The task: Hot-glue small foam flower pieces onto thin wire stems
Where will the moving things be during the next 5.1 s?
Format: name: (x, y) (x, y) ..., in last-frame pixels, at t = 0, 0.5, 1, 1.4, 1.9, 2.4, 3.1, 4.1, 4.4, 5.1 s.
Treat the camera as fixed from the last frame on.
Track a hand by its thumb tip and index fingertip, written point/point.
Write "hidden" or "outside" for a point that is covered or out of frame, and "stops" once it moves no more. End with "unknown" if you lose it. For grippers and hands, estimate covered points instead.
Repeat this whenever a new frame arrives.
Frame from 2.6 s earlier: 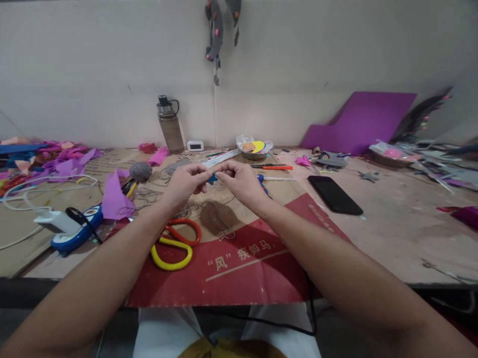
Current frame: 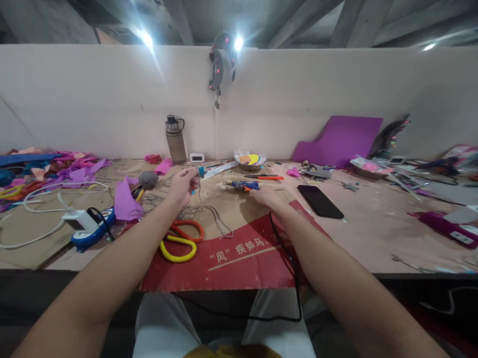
small blue foam flower with thin gray stem: (201, 171) (203, 174) (206, 174) (207, 174) (208, 176) (208, 175) (207, 175) (207, 174) (206, 174) (212, 175)
blue hot glue gun: (246, 186) (247, 167) (234, 173) (234, 177) (234, 176) (233, 176) (232, 177) (231, 177) (238, 181) (254, 190)
left hand: (199, 169)/(195, 171) (203, 171)/(199, 173) (205, 172)/(202, 173) (207, 172)/(204, 173) (208, 172)/(205, 174) (208, 172)/(204, 174) (208, 172)/(203, 173) (207, 172)/(203, 173) (204, 173)/(201, 174) (210, 173)/(209, 174)
right hand: (251, 192)/(250, 193) (238, 180)/(238, 179) (230, 188)/(230, 188) (229, 190)/(230, 186) (228, 190)/(229, 184) stops

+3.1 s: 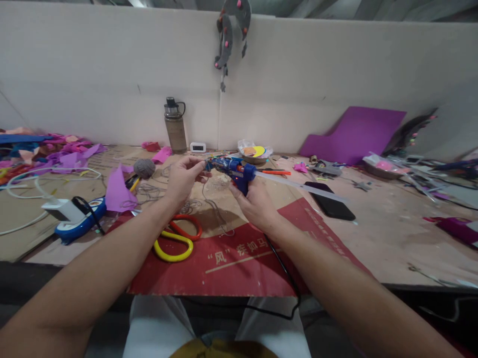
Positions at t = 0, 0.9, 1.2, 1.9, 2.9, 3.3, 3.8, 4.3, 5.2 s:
small blue foam flower with thin gray stem: (208, 166) (208, 165) (207, 165) (214, 166) (213, 165) (215, 169) (214, 171) (215, 170) (218, 171)
blue hot glue gun: (237, 169) (236, 169) (245, 174) (263, 186) stops
left hand: (208, 162)/(204, 164) (208, 162)/(203, 163) (205, 163)/(200, 164) (211, 164)/(210, 165) (211, 164)/(209, 166) (212, 168)/(212, 170) (211, 168)/(211, 171) (214, 167)/(211, 168) (217, 169)/(215, 169)

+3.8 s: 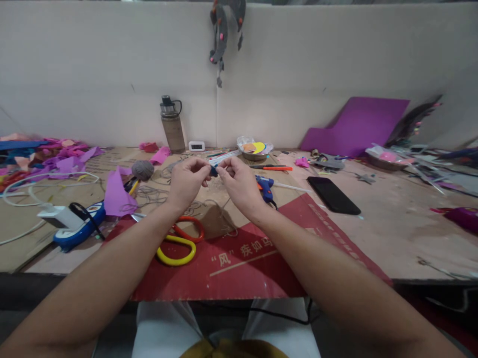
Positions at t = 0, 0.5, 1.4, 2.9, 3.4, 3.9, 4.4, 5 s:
small blue foam flower with thin gray stem: (214, 171) (214, 169) (218, 171) (221, 180) (223, 180) (221, 185) (216, 168) (220, 167)
left hand: (211, 167)/(211, 170) (213, 166)/(211, 167) (217, 168)/(215, 169) (217, 181)/(215, 182) (221, 175)/(219, 184) (221, 187)/(218, 189) (216, 172)/(212, 174) (220, 172)/(216, 174)
right hand: (218, 168)/(220, 172) (217, 168)/(219, 171) (219, 167)/(219, 168) (221, 177)/(221, 180) (225, 176)/(225, 180) (222, 181)/(222, 184) (220, 176)/(223, 178) (220, 172)/(221, 173)

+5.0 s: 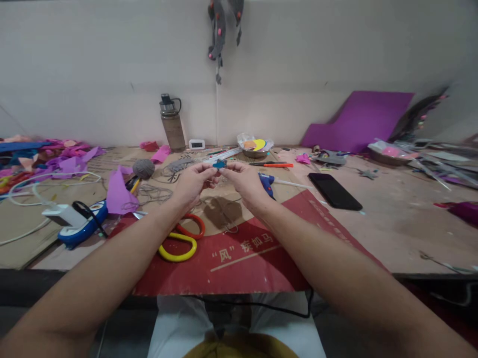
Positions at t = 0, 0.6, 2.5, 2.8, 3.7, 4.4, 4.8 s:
small blue foam flower with thin gray stem: (220, 164) (216, 163) (186, 146) (188, 147) (194, 154) (201, 158) (202, 158)
blue hot glue gun: (265, 181) (265, 181) (265, 181) (256, 182) (247, 137) (234, 158) (234, 161)
left hand: (220, 169)/(216, 171) (217, 168)/(214, 170) (188, 153)/(188, 155) (191, 152)/(191, 156) (196, 158)/(196, 163) (203, 162)/(202, 168) (204, 161)/(203, 167)
right hand: (220, 169)/(221, 170) (218, 170)/(222, 165) (223, 203)/(218, 210) (259, 173)/(259, 180) (241, 158)/(246, 151) (233, 176)/(231, 171) (232, 178)/(231, 170)

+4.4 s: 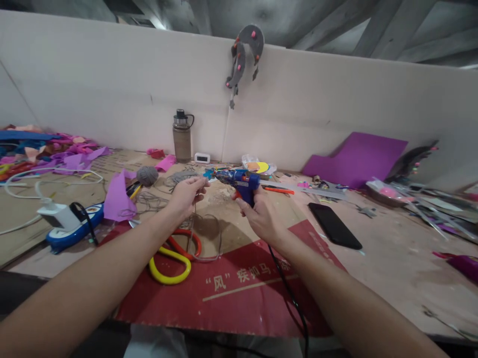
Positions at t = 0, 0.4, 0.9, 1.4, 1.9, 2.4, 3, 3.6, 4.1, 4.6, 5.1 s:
blue hot glue gun: (242, 180) (241, 182) (242, 183) (241, 184) (243, 183) (242, 184) (243, 184) (244, 183) (242, 184) (243, 191) (243, 199)

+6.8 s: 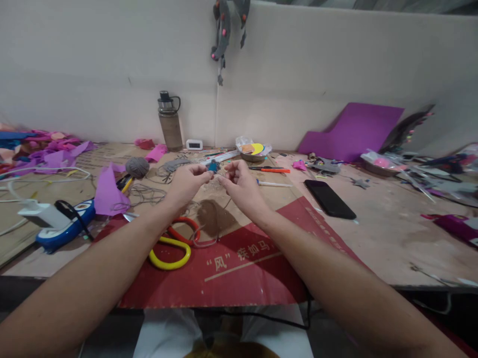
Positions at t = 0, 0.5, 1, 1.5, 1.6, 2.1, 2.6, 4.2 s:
small blue foam flower with thin gray stem: (213, 166) (214, 167) (215, 167) (216, 167) (216, 168) (219, 171) (216, 176) (233, 163)
left hand: (215, 173)/(211, 179) (216, 173)/(213, 179) (217, 173)/(214, 178) (218, 174)/(214, 179) (219, 174)/(215, 179) (220, 178)/(219, 178) (219, 181)/(215, 183) (208, 179)/(205, 179)
right hand: (218, 177)/(225, 171) (222, 173)/(224, 177) (223, 172)/(224, 178) (222, 171)/(222, 174) (223, 171)/(222, 175) (225, 174)/(227, 179) (222, 178)/(226, 182) (237, 167)/(246, 174)

